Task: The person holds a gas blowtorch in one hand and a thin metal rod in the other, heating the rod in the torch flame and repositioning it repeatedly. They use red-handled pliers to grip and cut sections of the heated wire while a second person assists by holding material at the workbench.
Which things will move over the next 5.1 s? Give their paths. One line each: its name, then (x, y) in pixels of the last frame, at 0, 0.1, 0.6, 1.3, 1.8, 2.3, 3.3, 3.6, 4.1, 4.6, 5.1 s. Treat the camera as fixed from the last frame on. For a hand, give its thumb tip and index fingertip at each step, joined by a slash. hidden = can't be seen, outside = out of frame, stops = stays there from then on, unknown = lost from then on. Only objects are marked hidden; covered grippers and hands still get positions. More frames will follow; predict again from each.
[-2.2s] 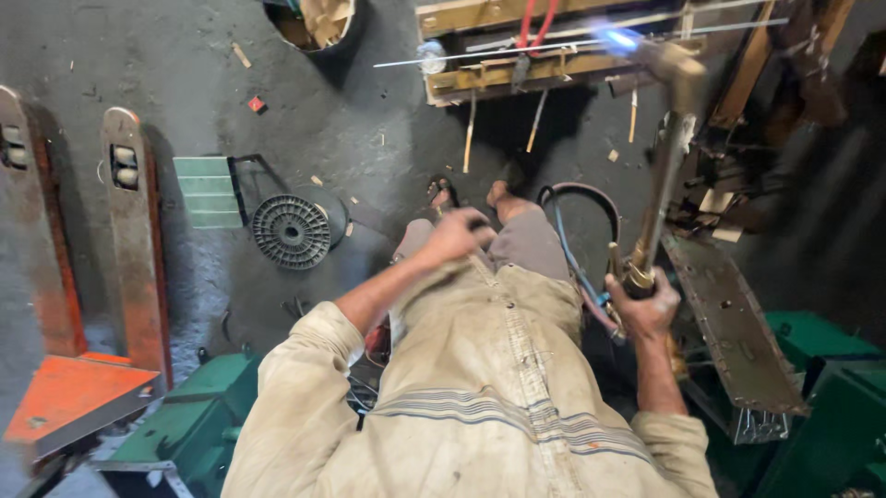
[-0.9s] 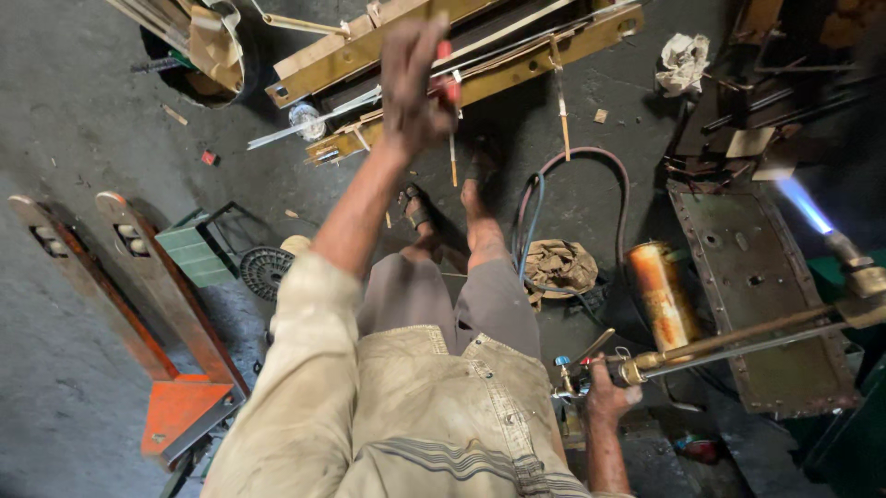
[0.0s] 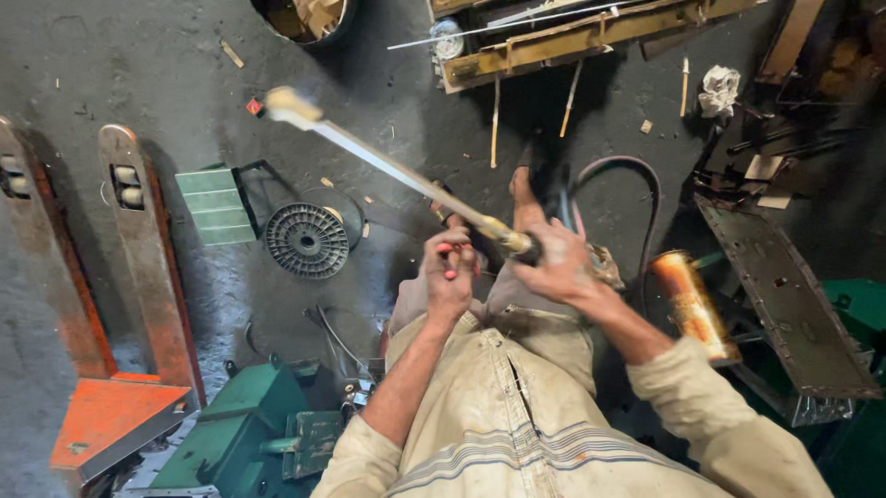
brass gas blowtorch: (450, 205) (424, 211) (440, 217) (412, 244) (404, 257) (446, 176) (428, 241) (428, 249) (436, 256) (443, 260) (445, 260)
red-handled pliers: (447, 260) (443, 254) (428, 240) (440, 220) (403, 241) (427, 173) (462, 132) stops
thin metal rod: (533, 19) (533, 19) (533, 19) (533, 19) (533, 19) hidden hidden (588, 31) (591, 33) (586, 30) (572, 43)
left hand: (482, 241)/(465, 228) (456, 234)/(442, 225) (437, 233)/(429, 216) (476, 252)/(474, 234) (448, 238)/(447, 233) (455, 135)/(451, 120) (440, 228)/(453, 224) (448, 235)/(462, 234) (455, 240)/(471, 242) (465, 246)/(479, 246) (465, 245)/(480, 244)
right hand: (518, 264)/(525, 241) (497, 263)/(502, 239) (514, 272)/(516, 242) (491, 289)/(489, 251) (484, 277)/(473, 244) (491, 225)/(490, 195) unknown

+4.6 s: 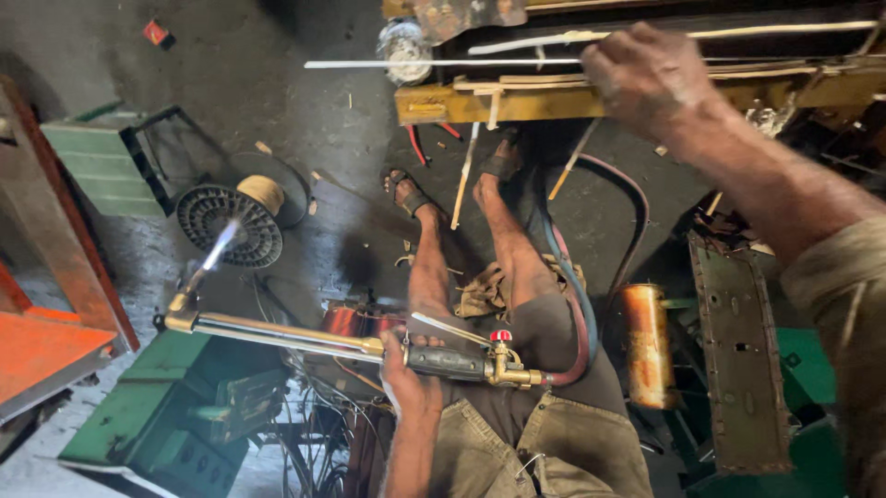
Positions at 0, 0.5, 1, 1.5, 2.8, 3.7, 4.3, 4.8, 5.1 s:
brass gas blowtorch: (352, 347) (352, 351) (353, 349) (350, 348) (355, 332) (323, 342) (278, 349) (267, 352) (279, 342)
thin metal rod: (595, 61) (531, 59) outside (780, 4) (784, 16) (667, 136) (291, 303) (276, 272) (286, 327)
left hand: (381, 331)/(401, 327) (380, 333)/(401, 329) (381, 330)/(402, 328) (379, 327)/(402, 324) (386, 306)/(406, 306) (363, 319)/(374, 316) (322, 331)/(327, 323) (316, 331)/(330, 319) (323, 331)/(339, 302)
right hand: (561, 56)/(569, 45) (594, 91)/(605, 63) (736, 46)/(757, 18) (741, 21)/outside outside (729, 146)/(752, 130) (439, 262)/(462, 232) (429, 243)/(428, 207) (392, 301)/(378, 287)

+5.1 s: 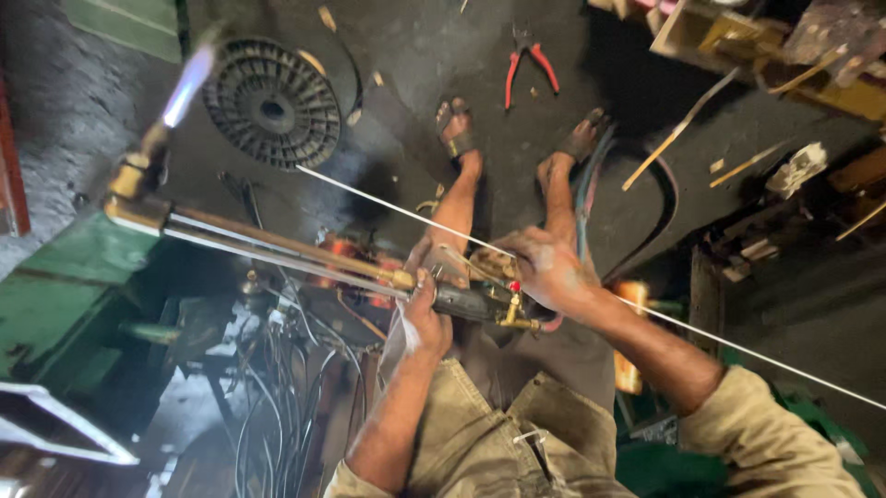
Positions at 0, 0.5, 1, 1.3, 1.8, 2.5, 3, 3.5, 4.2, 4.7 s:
brass gas blowtorch: (354, 273) (354, 277) (369, 253) (391, 264) (336, 277) (338, 268) (349, 252) (346, 228) (349, 240) (351, 241)
red-handled pliers: (526, 61) (526, 61) (528, 64) (529, 48) (527, 79) outside (835, 169) outside outside outside
thin metal rod: (554, 270) (458, 254) (497, 239) (514, 249) (508, 242) (504, 234) (490, 240) (491, 241) (489, 247) (498, 244)
left hand: (423, 271)/(429, 241) (429, 292)/(421, 255) (426, 255)/(418, 225) (407, 255)/(410, 231) (368, 273)/(392, 248) (368, 256)/(403, 225) (394, 248)/(425, 219) (388, 236)/(426, 216) (387, 247)/(422, 228) (394, 246)/(429, 225)
right hand: (509, 255)/(493, 236) (491, 150)/(493, 133) (488, 71)/(555, 34) (496, 45)/(529, 26) (510, 114)/(519, 83) outside (831, 228)/(820, 151) outside outside outside

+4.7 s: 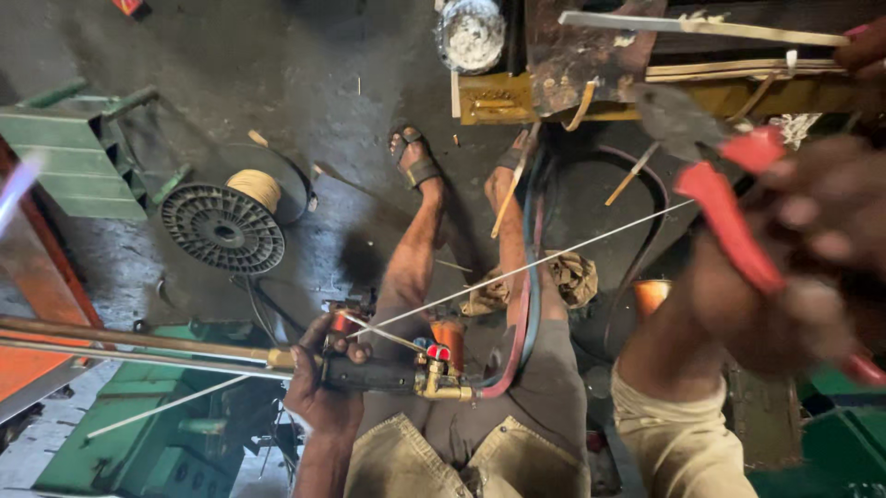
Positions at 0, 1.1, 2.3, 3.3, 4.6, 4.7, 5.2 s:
brass gas blowtorch: (242, 360) (244, 340) (226, 326) (229, 323) (242, 311) (243, 312) (258, 313)
red-handled pliers: (734, 187) (748, 174) (656, 300) (603, 271) (788, 221) (702, 223) (732, 251)
thin metal rod: (401, 315) (399, 309) (398, 298) (399, 296) (412, 283) (408, 286) (396, 292)
left hand: (288, 351)/(327, 318) (294, 332)/(336, 306) (279, 323)/(320, 297) (279, 318)/(320, 292) (291, 308)/(331, 283) (291, 308)/(333, 284) (305, 310)/(345, 286)
right hand: (707, 160)/(779, 134) (763, 220)/(843, 187) (613, 273)/(644, 261) (577, 245)/(603, 230) (769, 229)/(813, 192) (696, 231)/(728, 190) (711, 248)/(796, 239)

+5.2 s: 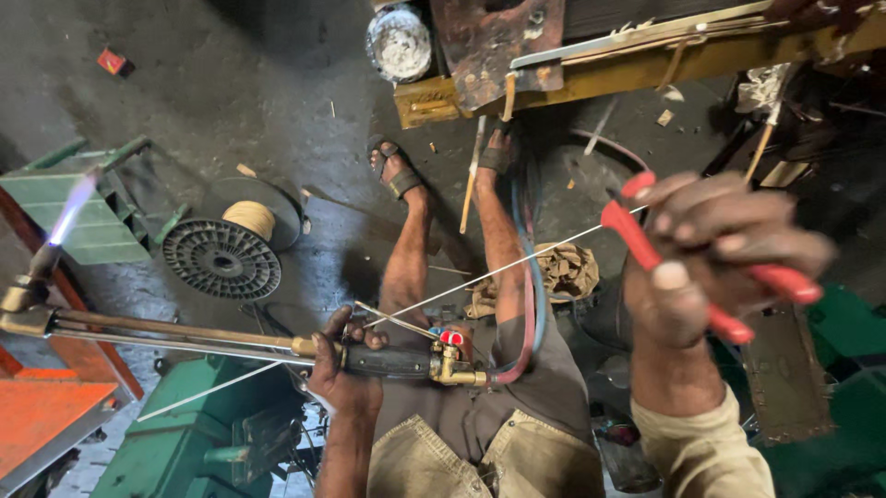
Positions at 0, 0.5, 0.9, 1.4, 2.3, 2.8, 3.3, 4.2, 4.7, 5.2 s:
brass gas blowtorch: (266, 347) (265, 351) (273, 352) (277, 350) (263, 345) (279, 349) (290, 358) (303, 359) (297, 356) (297, 344)
red-handled pliers: (678, 242) (578, 120) (592, 102) (619, 127) (673, 172) (661, 157) (601, 185) (593, 173) (595, 170) outside
thin metal rod: (395, 313) (385, 319) (389, 318) (405, 310) (402, 306) (417, 302) (431, 299) (444, 291) (429, 296) (394, 307)
left hand: (310, 339)/(345, 312) (311, 342)/(346, 313) (319, 339)/(352, 313) (319, 339)/(349, 314) (308, 337)/(345, 310) (322, 338)/(357, 310) (333, 344)/(366, 314) (346, 345)/(374, 313) (342, 344)/(370, 311) (337, 324)/(365, 293)
right hand: (659, 242)/(733, 225) (572, 131)/(607, 90) (598, 112)/(633, 72) (617, 113)/(649, 74) (754, 182)/(756, 153) (786, 212)/(727, 167) (621, 246)/(603, 222) (603, 233)/(607, 230) (598, 215)/(607, 220) outside

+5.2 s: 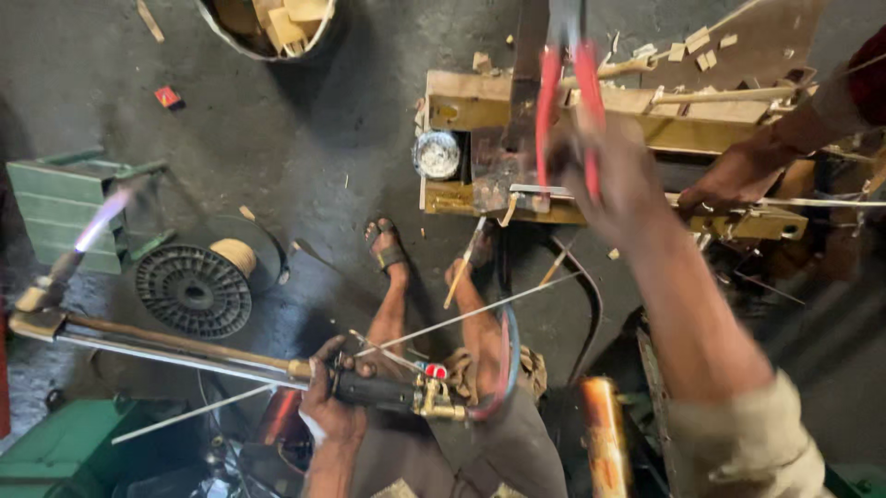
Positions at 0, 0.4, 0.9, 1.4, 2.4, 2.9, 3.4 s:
red-handled pliers: (569, 83) (588, 201) (566, 253) (552, 256) (566, 263) (554, 248) (604, 215)
thin metal rod: (363, 353) (369, 360) (393, 353) (398, 354) (413, 352) (416, 346) (400, 354)
left hand: (307, 357)/(339, 335) (312, 369)/(343, 346) (312, 372)/(345, 350) (312, 375)/(346, 354) (327, 379)/(356, 359) (329, 369)/(359, 348) (324, 368)/(356, 351)
right hand: (580, 113)/(561, 129) (585, 259)/(589, 241) (569, 294)/(577, 275) (561, 301)/(580, 288) (598, 315)/(555, 274) (577, 295)/(553, 227) (614, 282)/(590, 228)

